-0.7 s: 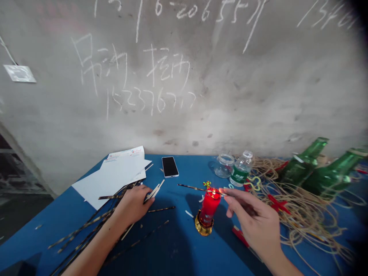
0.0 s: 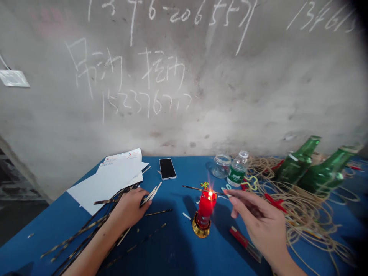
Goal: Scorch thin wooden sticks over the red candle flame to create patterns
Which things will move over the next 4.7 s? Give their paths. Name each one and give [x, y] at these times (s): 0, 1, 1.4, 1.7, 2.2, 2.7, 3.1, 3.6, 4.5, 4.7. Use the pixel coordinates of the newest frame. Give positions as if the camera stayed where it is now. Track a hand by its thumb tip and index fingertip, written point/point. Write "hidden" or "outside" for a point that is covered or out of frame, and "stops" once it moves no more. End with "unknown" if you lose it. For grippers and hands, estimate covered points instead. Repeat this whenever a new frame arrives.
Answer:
short scorched wooden stick: [207, 192] [209, 193] [210, 195] [194, 206] [166, 225] [160, 226] [157, 211] [166, 224] [189, 258] outside
short dark scorched wooden stick: [158, 212] [158, 212] [158, 212] [158, 212] [158, 212] [158, 212] [156, 215] [161, 220] outside outside
left hand: [149, 198]/[150, 195] [149, 198]/[150, 195] [150, 198]/[150, 194] [146, 196]/[149, 194] [143, 191]/[142, 192] [146, 198]/[145, 194] [147, 208]/[145, 198] [147, 204]/[146, 198] [156, 211]/[156, 202] [155, 210]/[156, 203]
right hand: [231, 197]/[226, 192] [235, 199]/[231, 195] [240, 203]/[233, 200] unknown

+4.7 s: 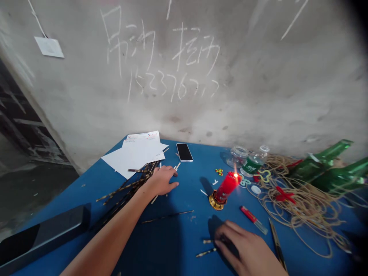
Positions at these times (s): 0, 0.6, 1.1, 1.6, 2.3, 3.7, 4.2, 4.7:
short scorched wooden stick: [212, 242] [214, 252] [241, 181] [231, 168] hidden hidden hidden hidden
short dark scorched wooden stick: [212, 251] [214, 253] [241, 185] [231, 171] hidden hidden hidden hidden
long pale wooden stick: hidden hidden hidden hidden [165, 172] [248, 160] [251, 169] [251, 172]
left hand: [177, 183]/[177, 178] [177, 182]/[177, 179] [176, 181]/[177, 178] [173, 176]/[175, 171] [173, 165]/[172, 166] [219, 160]/[215, 163] [223, 169]/[224, 169] [228, 172]/[228, 172]
right hand: [218, 238]/[214, 242] [228, 262]/[225, 259] [241, 179]/[245, 180] [232, 168]/[234, 166] [255, 172]/[253, 173] unknown

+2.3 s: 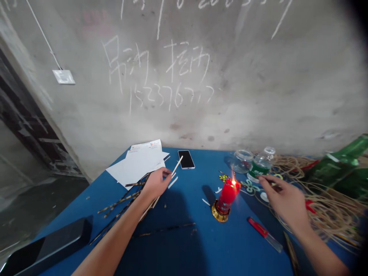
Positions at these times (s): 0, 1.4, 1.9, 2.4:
long pale wooden stick: [165, 182] [243, 167] [249, 176] [251, 180]
left hand: [172, 175]/[172, 175] [213, 168]/[210, 172] [219, 177]/[219, 177] [224, 180]/[225, 180]

